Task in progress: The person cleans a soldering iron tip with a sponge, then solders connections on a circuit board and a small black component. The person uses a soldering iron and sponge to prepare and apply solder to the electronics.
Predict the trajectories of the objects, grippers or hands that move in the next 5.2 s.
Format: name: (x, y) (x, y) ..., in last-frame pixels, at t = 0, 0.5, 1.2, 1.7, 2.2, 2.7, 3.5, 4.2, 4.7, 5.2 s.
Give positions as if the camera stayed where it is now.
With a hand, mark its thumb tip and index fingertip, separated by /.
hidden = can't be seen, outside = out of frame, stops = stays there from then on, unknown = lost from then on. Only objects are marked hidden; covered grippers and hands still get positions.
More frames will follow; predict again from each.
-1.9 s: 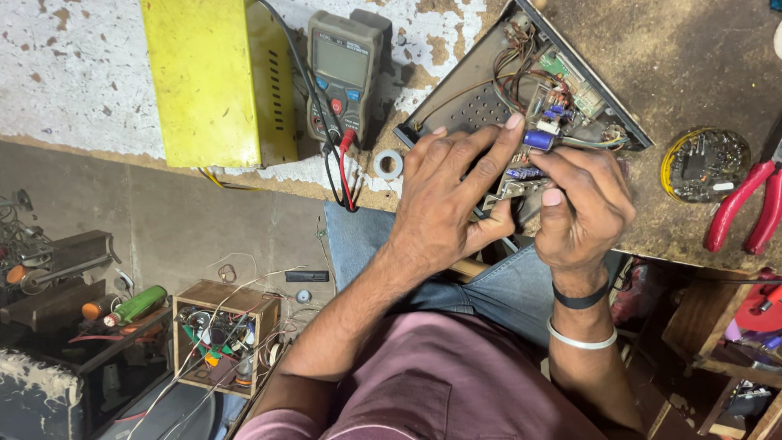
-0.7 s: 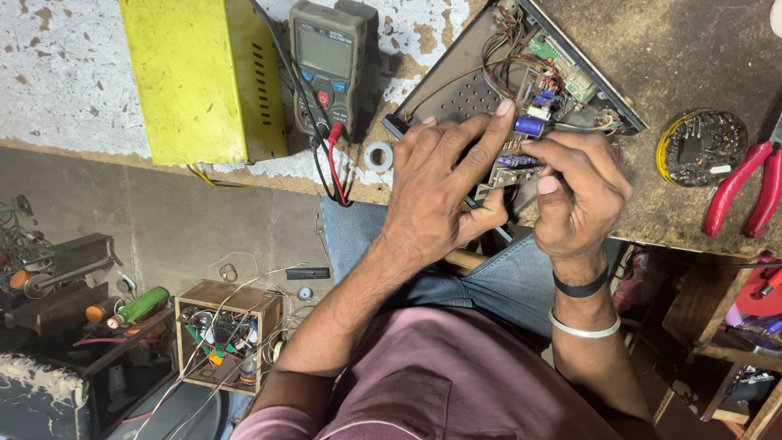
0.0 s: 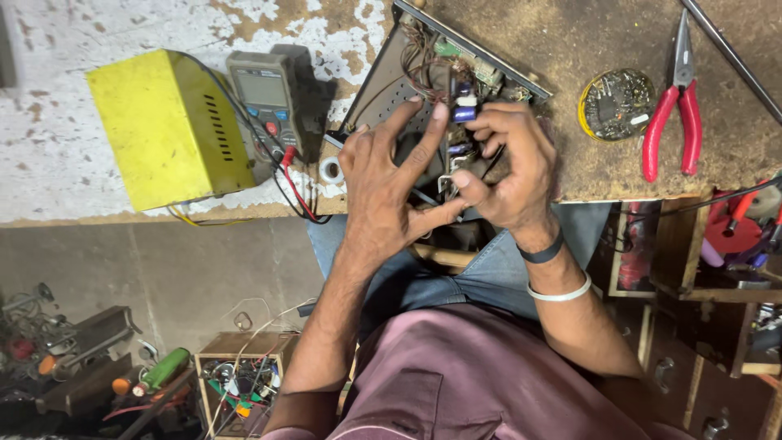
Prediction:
green circuit board with wires: (464, 125) (505, 119) (514, 116) stops
green-backed sandpaper piece: hidden (535, 201) (535, 201) (527, 239) (519, 273) (489, 248) (479, 236) (479, 241) (564, 252) (567, 147)
small black three-legged transistor: hidden hidden hidden hidden hidden hidden (662, 120) (630, 189) (713, 236) (656, 220)
left hand: (471, 205)/(444, 115) (472, 224)/(431, 122) (477, 220)/(432, 116) (472, 232)/(456, 193) (510, 286)/(508, 258) (496, 267)/(495, 253) (483, 255)/(483, 237) (498, 256)/(489, 234) (563, 281)/(565, 231) (588, 256)/(538, 169)
right hand: (454, 169)/(479, 120) (548, 158)/(555, 129) (514, 222)/(549, 181) (610, 248)/(609, 228) (538, 276)/(532, 264) (625, 145)/(639, 131) (655, 127)/(673, 124) (623, 196)/(638, 185) (730, 250)/(726, 229) (685, 226)/(657, 217)

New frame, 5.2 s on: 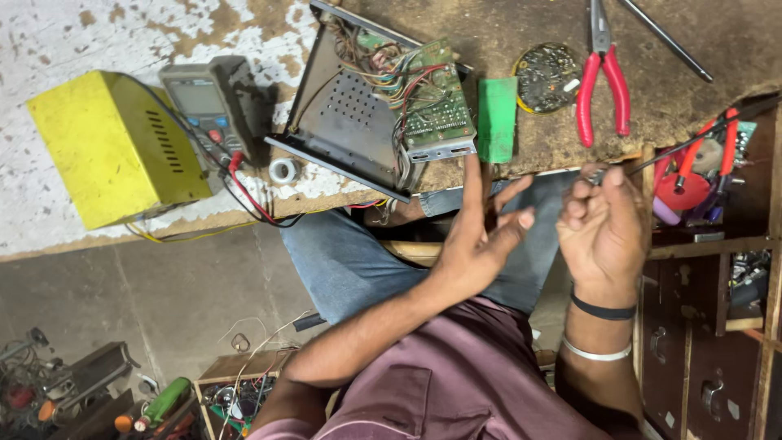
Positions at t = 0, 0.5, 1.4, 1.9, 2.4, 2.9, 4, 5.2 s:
small black three-legged transistor: (595, 177) (535, 213) (602, 82) (590, 48) (627, 49) (534, 213) (441, 216) (422, 204)
red-handled soldering iron: hidden hidden hidden hidden hidden outside outside (630, 211)
left hand: (528, 217)/(469, 142) (520, 218)/(517, 206) (442, 165)/(414, 30) (438, 162)/(411, 29) (434, 166)/(409, 32) (524, 226)/(511, 190) (432, 228)/(428, 210) (418, 221)/(410, 194)
right hand: (620, 178)/(596, 174) (550, 211)/(541, 205) (589, 86)/(614, 67) (590, 49)/(584, 32) (613, 47)/(628, 22) (548, 200)/(572, 197) outside (651, 207)/(605, 206)

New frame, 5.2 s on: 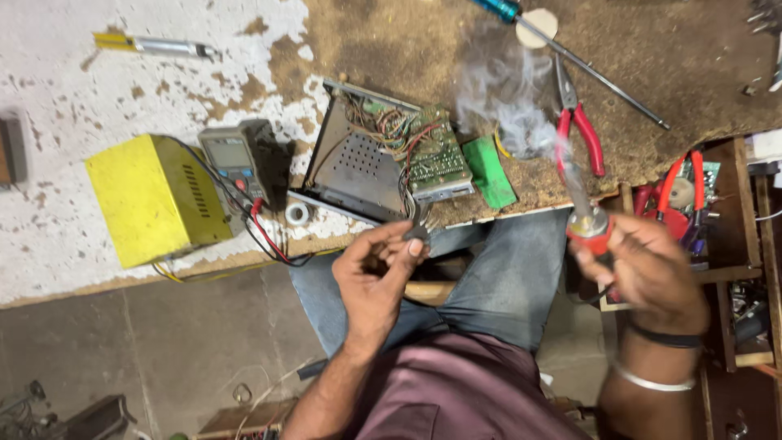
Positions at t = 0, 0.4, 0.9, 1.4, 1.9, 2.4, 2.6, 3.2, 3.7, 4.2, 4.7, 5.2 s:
red-handled soldering iron: (590, 229) (565, 255) (519, 244) (510, 244) (510, 244) (511, 242) (509, 242) (508, 241) (508, 240) (513, 240) (506, 245) (507, 244)
right hand: (613, 228)/(576, 231) (594, 256)/(558, 259) (539, 262)/(553, 240) (521, 259)/(547, 241) stops

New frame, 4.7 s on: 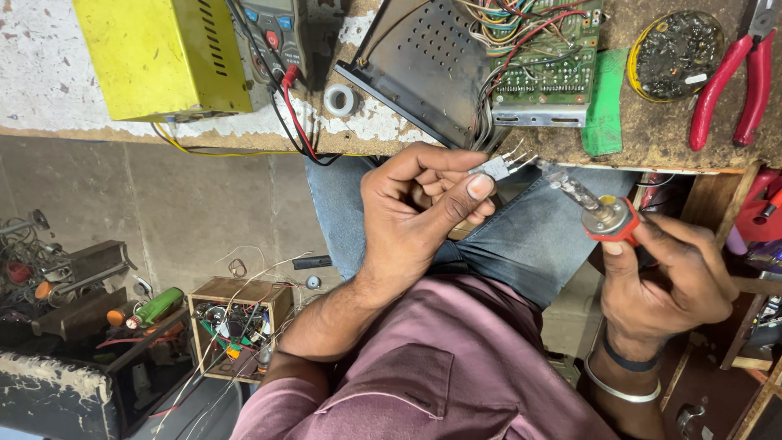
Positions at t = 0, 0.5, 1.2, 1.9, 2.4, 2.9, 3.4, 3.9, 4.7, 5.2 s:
small black three-legged transistor: (495, 169) (494, 169) (495, 174) (502, 174) (501, 177) (501, 176) (501, 175) (500, 173) (495, 178) (499, 187)
red-handled soldering iron: (610, 220) (610, 219) (610, 217) (609, 215) (611, 216) (611, 212) (611, 210) (611, 211) (627, 217) (610, 218)
left hand: (478, 186)/(477, 161) (479, 187)/(479, 162) (482, 194)/(470, 179) (490, 197)/(473, 181) (490, 199)/(471, 185) (491, 198)/(476, 182) (491, 197)/(475, 181) (492, 197)/(476, 179) (484, 198)/(472, 170) (488, 209)/(475, 186)
right hand: (601, 237)/(637, 221) (601, 237)/(637, 223) (600, 236)/(639, 221) (598, 232)/(634, 222) (599, 230)/(637, 218) (598, 228)/(636, 219) (601, 230)/(637, 217) (600, 232)/(635, 219) (618, 238)/(657, 219) (599, 233)/(638, 223)

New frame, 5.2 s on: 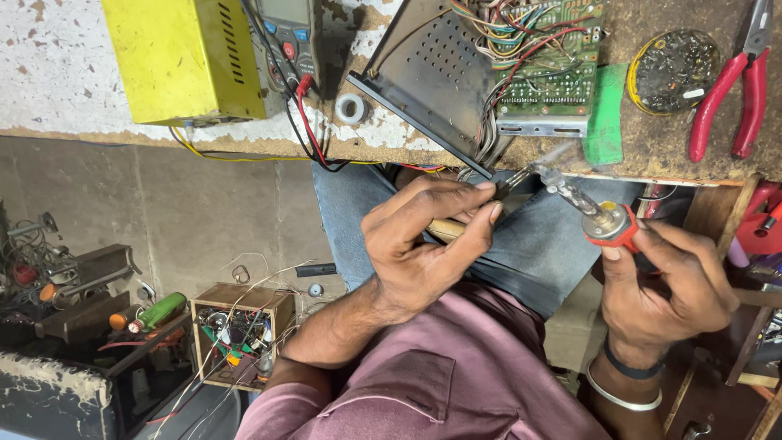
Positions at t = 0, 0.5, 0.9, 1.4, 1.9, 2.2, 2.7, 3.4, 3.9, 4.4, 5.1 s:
small black three-legged transistor: (502, 189) (502, 187) (502, 189) (493, 206) (499, 219) (500, 221) (506, 233) (532, 265) (534, 261) (531, 259) (522, 255)
red-handled soldering iron: (610, 225) (608, 223) (609, 224) (611, 234) (613, 243) (616, 242) (607, 246) (580, 260) (580, 252) (582, 251) (670, 221)
left hand: (492, 211)/(480, 189) (494, 208)/(479, 192) (491, 210)/(479, 193) (475, 216)/(483, 187) (477, 228)/(485, 198) (479, 232)/(484, 200) (487, 243)/(491, 214) (514, 282)/(509, 245) (516, 280)/(511, 240) (516, 282)/(509, 242) (508, 272)/(502, 238)
right hand: (600, 239)/(637, 229) (597, 242)/(634, 229) (602, 239)/(640, 227) (600, 250)/(635, 230) (599, 256)/(632, 241) (601, 260)/(635, 242) (596, 266)/(626, 246) (597, 269)/(569, 252) (586, 273)/(572, 251) (581, 268)/(595, 247) (669, 232)/(692, 232)

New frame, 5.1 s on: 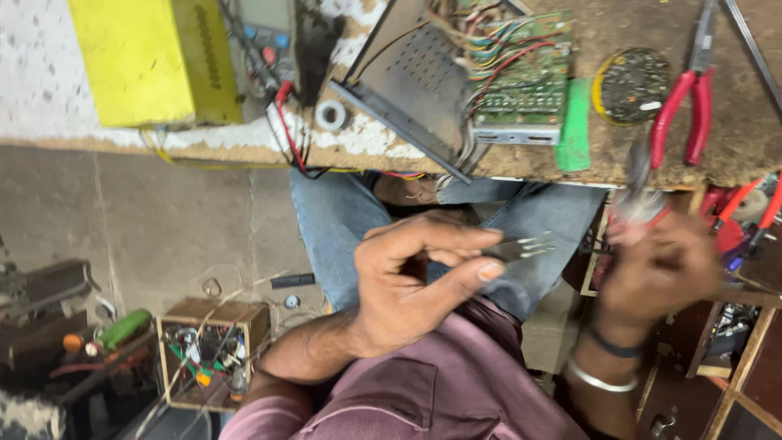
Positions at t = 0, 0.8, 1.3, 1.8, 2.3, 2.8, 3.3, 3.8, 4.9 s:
small black three-legged transistor: (506, 251) (499, 226) (476, 215) (470, 231) (474, 234) (474, 232) (464, 221) (443, 211) (472, 238)
red-handled soldering iron: (637, 215) (746, 126) (663, 211) (558, 258) (554, 252) (553, 252) outside outside outside
left hand: (492, 267)/(486, 235) (482, 240)/(478, 221) (466, 236)/(450, 216) (470, 245)/(444, 232) (467, 252)/(447, 240) (469, 248)/(449, 240) (451, 235)/(434, 223) (440, 225)/(422, 219) (474, 251)/(462, 246)
right hand: (636, 225)/(657, 225) (739, 146)/(768, 144) (666, 225)/(680, 217) (564, 274)/(577, 247) (557, 267)/(581, 247) (555, 268)/(577, 246) (767, 251)/(741, 227) outside outside

